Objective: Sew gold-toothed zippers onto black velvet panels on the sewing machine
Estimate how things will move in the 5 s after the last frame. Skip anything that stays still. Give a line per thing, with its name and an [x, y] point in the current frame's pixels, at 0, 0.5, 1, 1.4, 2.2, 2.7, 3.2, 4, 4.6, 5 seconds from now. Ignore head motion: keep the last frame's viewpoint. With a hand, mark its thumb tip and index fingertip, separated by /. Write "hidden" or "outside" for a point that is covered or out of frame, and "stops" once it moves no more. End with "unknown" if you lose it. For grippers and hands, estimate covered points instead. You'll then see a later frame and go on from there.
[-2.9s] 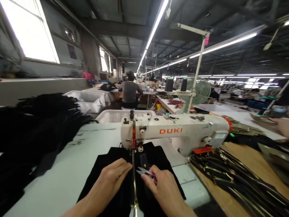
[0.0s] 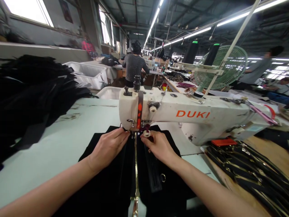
plain black velvet panel: [107, 171] [108, 169] [109, 169] [109, 168] [110, 166] [112, 168] [111, 165] [106, 164] [94, 165] [104, 160]
black velvet panel with gold zipper and leather trim: [162, 169] [161, 168] [161, 170] [161, 169] [161, 171] [160, 172] [162, 169] [156, 160] [157, 161] [156, 158]
left hand: [129, 136]/[131, 136] [129, 136]/[131, 137] [129, 136]/[130, 136] [130, 136]/[132, 135] [130, 138]/[135, 135] [132, 135]/[133, 132] [133, 151]/[137, 142] [130, 137]/[133, 141] [121, 136]/[125, 141] [130, 136]/[133, 139]
right hand: [143, 139]/[140, 142] [141, 134]/[144, 138] [140, 134]/[143, 137] [133, 136]/[137, 137] [134, 136]/[137, 138] [134, 135]/[137, 138] [137, 149]/[140, 149] [133, 134]/[135, 138] [150, 143]/[145, 143] [144, 135]/[140, 135]

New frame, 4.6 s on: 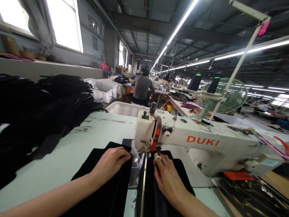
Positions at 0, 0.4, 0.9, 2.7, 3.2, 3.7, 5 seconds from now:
plain black velvet panel: [102, 186] [111, 181] [111, 183] [110, 185] [107, 188] [110, 188] [111, 180]
left hand: [131, 155]/[133, 161] [138, 156]/[140, 160] [137, 156]/[139, 161] [136, 156]/[139, 161] [136, 156]/[138, 162] [137, 156]/[137, 163] [139, 155]/[140, 161]
right hand: [158, 167]/[152, 166] [151, 156]/[147, 156] [151, 155]/[149, 158] unknown

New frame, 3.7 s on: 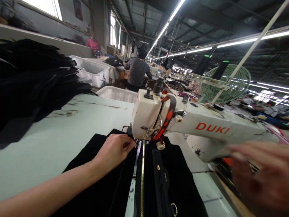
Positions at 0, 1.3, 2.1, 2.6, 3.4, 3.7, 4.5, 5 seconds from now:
plain black velvet panel: [102, 180] [103, 171] [104, 166] [104, 169] stops
black velvet panel with gold zipper and leather trim: [169, 184] [166, 179] [166, 177] [166, 179] [166, 181] stops
left hand: [133, 144]/[134, 152] [136, 143]/[136, 150] [135, 144]/[137, 149] [135, 144]/[137, 147] [136, 144]/[138, 148] stops
right hand: [203, 160]/[199, 157] [140, 145]/[136, 144] [141, 144]/[138, 145] [143, 143]/[139, 143] [141, 144]/[137, 144] [142, 144]/[139, 145] stops

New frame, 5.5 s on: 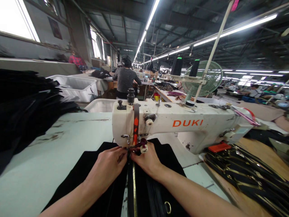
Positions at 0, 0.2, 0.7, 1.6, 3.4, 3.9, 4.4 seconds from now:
black velvet panel with gold zipper and leather trim: [158, 184] [158, 185] [159, 183] [162, 180] [157, 180] [158, 175] [159, 176]
left hand: [126, 153]/[130, 157] [127, 153]/[131, 154] [129, 158]/[128, 159] [114, 173]/[125, 162] unknown
right hand: [133, 153]/[130, 155] [134, 153]/[131, 155] [141, 147]/[139, 147] [148, 141]/[150, 148] [130, 167]/[128, 167] [132, 169]/[134, 163] [154, 151]/[151, 151]

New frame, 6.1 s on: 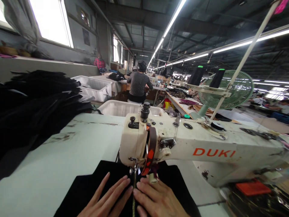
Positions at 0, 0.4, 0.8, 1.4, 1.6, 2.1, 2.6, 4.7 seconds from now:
plain black velvet panel: hidden [97, 195] [97, 192] [94, 196] [93, 197] [94, 198] [96, 194] outside
black velvet panel with gold zipper and leather trim: [165, 194] [164, 194] [165, 192] [163, 193] [163, 193] [163, 194] [164, 195] outside
right hand: [135, 203]/[133, 192] [138, 202]/[134, 192] [138, 202]/[134, 192] [140, 198]/[133, 190] [142, 197]/[133, 187] [141, 198]/[134, 187] [154, 165]/[149, 173] outside

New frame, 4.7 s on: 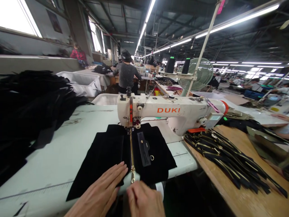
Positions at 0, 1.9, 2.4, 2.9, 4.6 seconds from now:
plain black velvet panel: [103, 162] hidden hidden [104, 139] hidden
black velvet panel with gold zipper and leather trim: [151, 154] hidden [146, 139] [145, 136] [145, 132]

